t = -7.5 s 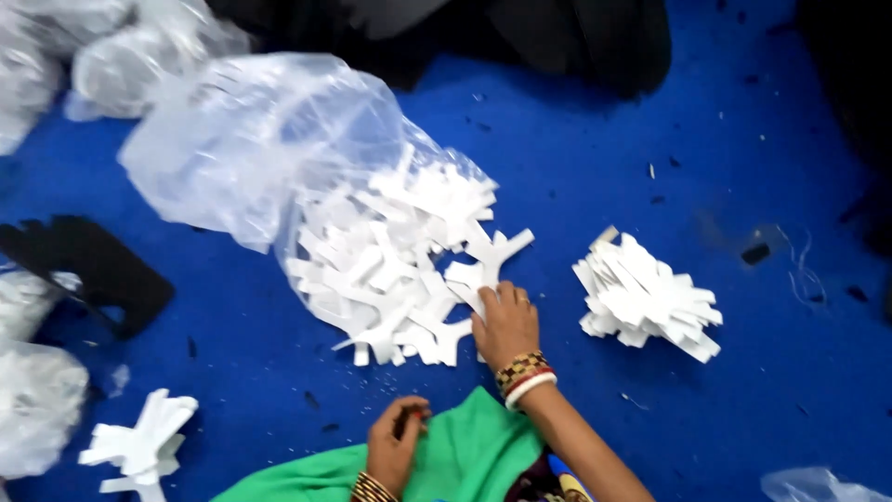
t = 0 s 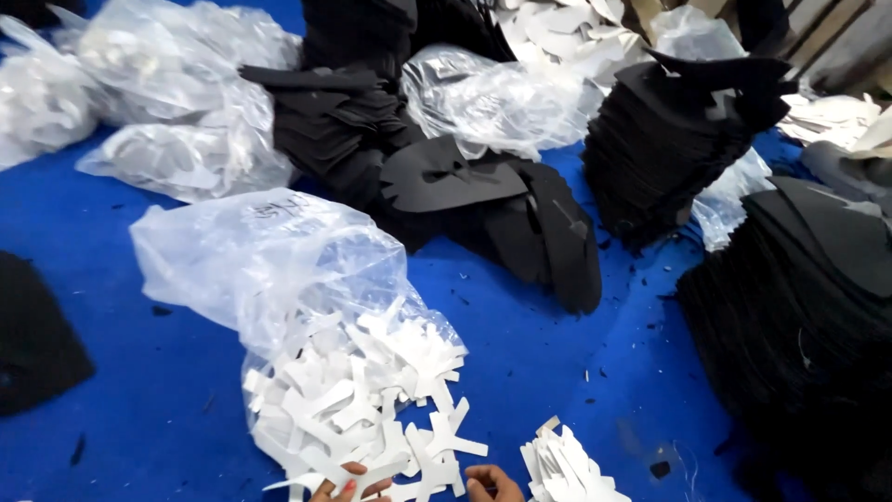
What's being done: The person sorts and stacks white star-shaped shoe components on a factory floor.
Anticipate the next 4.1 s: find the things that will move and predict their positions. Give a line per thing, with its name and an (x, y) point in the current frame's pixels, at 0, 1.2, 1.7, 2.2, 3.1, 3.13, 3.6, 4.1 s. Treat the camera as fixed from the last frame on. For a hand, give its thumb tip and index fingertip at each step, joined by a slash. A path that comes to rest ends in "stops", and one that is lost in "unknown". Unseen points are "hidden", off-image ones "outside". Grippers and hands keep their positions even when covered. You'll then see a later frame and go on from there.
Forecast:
white star-shaped cutout: (348, 477) (394, 496) outside outside hidden hidden hidden hidden
left hand: (356, 479)/(365, 465) (354, 477)/(399, 476) (359, 497)/outside outside/(396, 492) outside outside outside/(395, 470) outside
right hand: (473, 479)/(473, 472) outside/(429, 486) outside/(430, 497) (615, 501)/(647, 474) outside/(452, 465) outside/(455, 470) outside (452, 461)/(464, 443)

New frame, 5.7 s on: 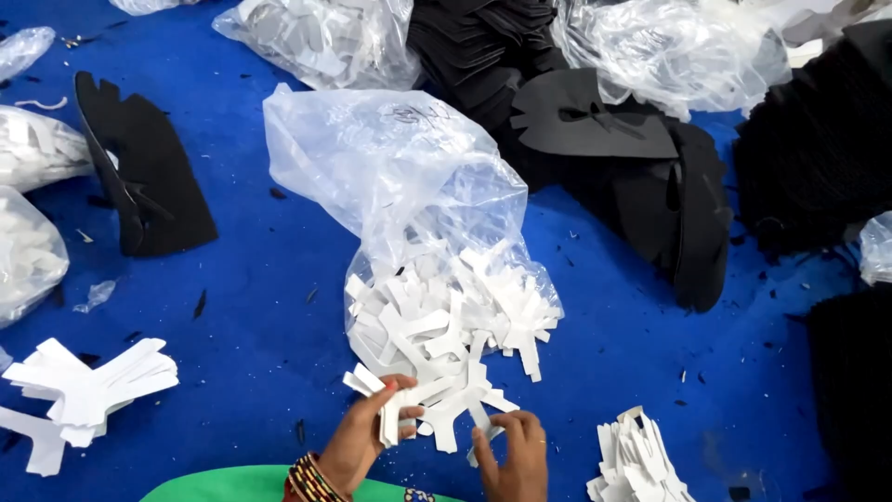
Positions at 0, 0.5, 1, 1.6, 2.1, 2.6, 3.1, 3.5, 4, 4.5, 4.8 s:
small stack of white Y-shaped cutouts: (390, 399) (345, 377) (386, 397) (368, 388) (369, 392) (389, 400) (408, 412) (388, 400) (386, 403) (386, 410) (400, 419)
white Y-shaped cutout: hidden (411, 405) (457, 412) (444, 418) (446, 422) (460, 423) (440, 413) hidden hidden hidden hidden
white Y-shaped cutout: hidden hidden hidden hidden hidden hidden hidden (496, 426) (500, 437) (519, 439) (438, 412)
left hand: (387, 384)/(412, 381) (327, 367)/(352, 357) (374, 375)/(404, 373) (362, 370)/(380, 369) (365, 381)/(380, 374) (385, 379)/(412, 387) (401, 395)/(427, 397) (391, 386)/(402, 390) (380, 376)/(397, 399) (379, 384)/(400, 400) (382, 400)/(425, 389)
right hand: (477, 434)/(494, 421) (414, 414)/(423, 390) (472, 409)/(470, 398) (486, 401)/(490, 397) (468, 428)/(472, 405) (513, 431)/(505, 426) (455, 411)/(456, 399) (495, 443)/(510, 413) (505, 460)/(512, 428) (534, 438)/(536, 435) (457, 414)/(455, 408)

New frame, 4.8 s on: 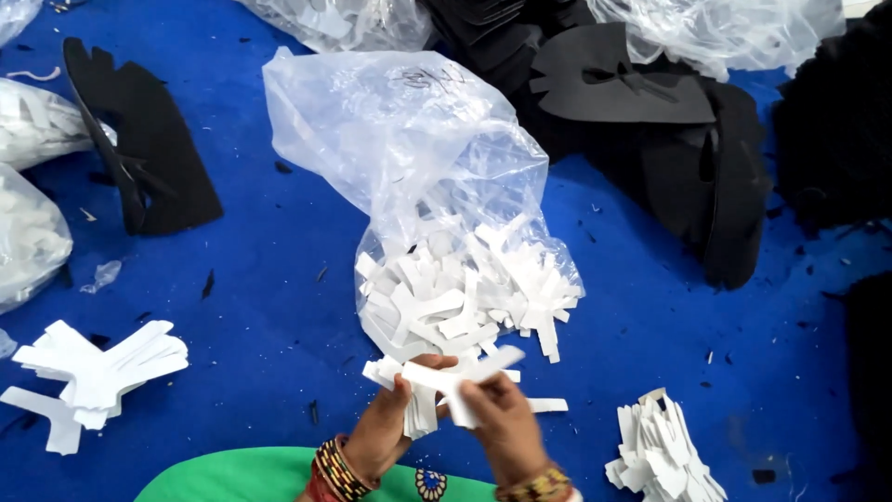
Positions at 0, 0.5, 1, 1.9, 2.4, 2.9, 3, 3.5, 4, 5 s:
small stack of white Y-shaped cutouts: (415, 390) (418, 373) (412, 374) (434, 384) (441, 392) (409, 379) (410, 376) (404, 377) (413, 377) (422, 382)
white Y-shaped cutout: (537, 406) (532, 395) (542, 383) (476, 380) hidden hidden hidden hidden hidden hidden
white Y-shaped cutout: hidden hidden hidden hidden (488, 368) (482, 369) (484, 365) (524, 388) (508, 382) hidden
left hand: (397, 372)/(441, 361) (419, 357)/(435, 358) (418, 360)/(430, 359) (443, 379)/(464, 374) (451, 389)/(465, 382) (409, 358)/(424, 373) (408, 351)/(420, 369) (381, 335)/(403, 380) (391, 341)/(428, 365) (426, 367)/(438, 375)
right hand: (473, 385)/(471, 379) (507, 397)/(516, 392) (550, 409)/(560, 375) (468, 415)/(491, 364) (462, 402)/(465, 392) (483, 382)/(488, 377) (483, 374)/(498, 353) (550, 397)/(542, 382) (512, 408)/(530, 405) (470, 340)/(486, 319)

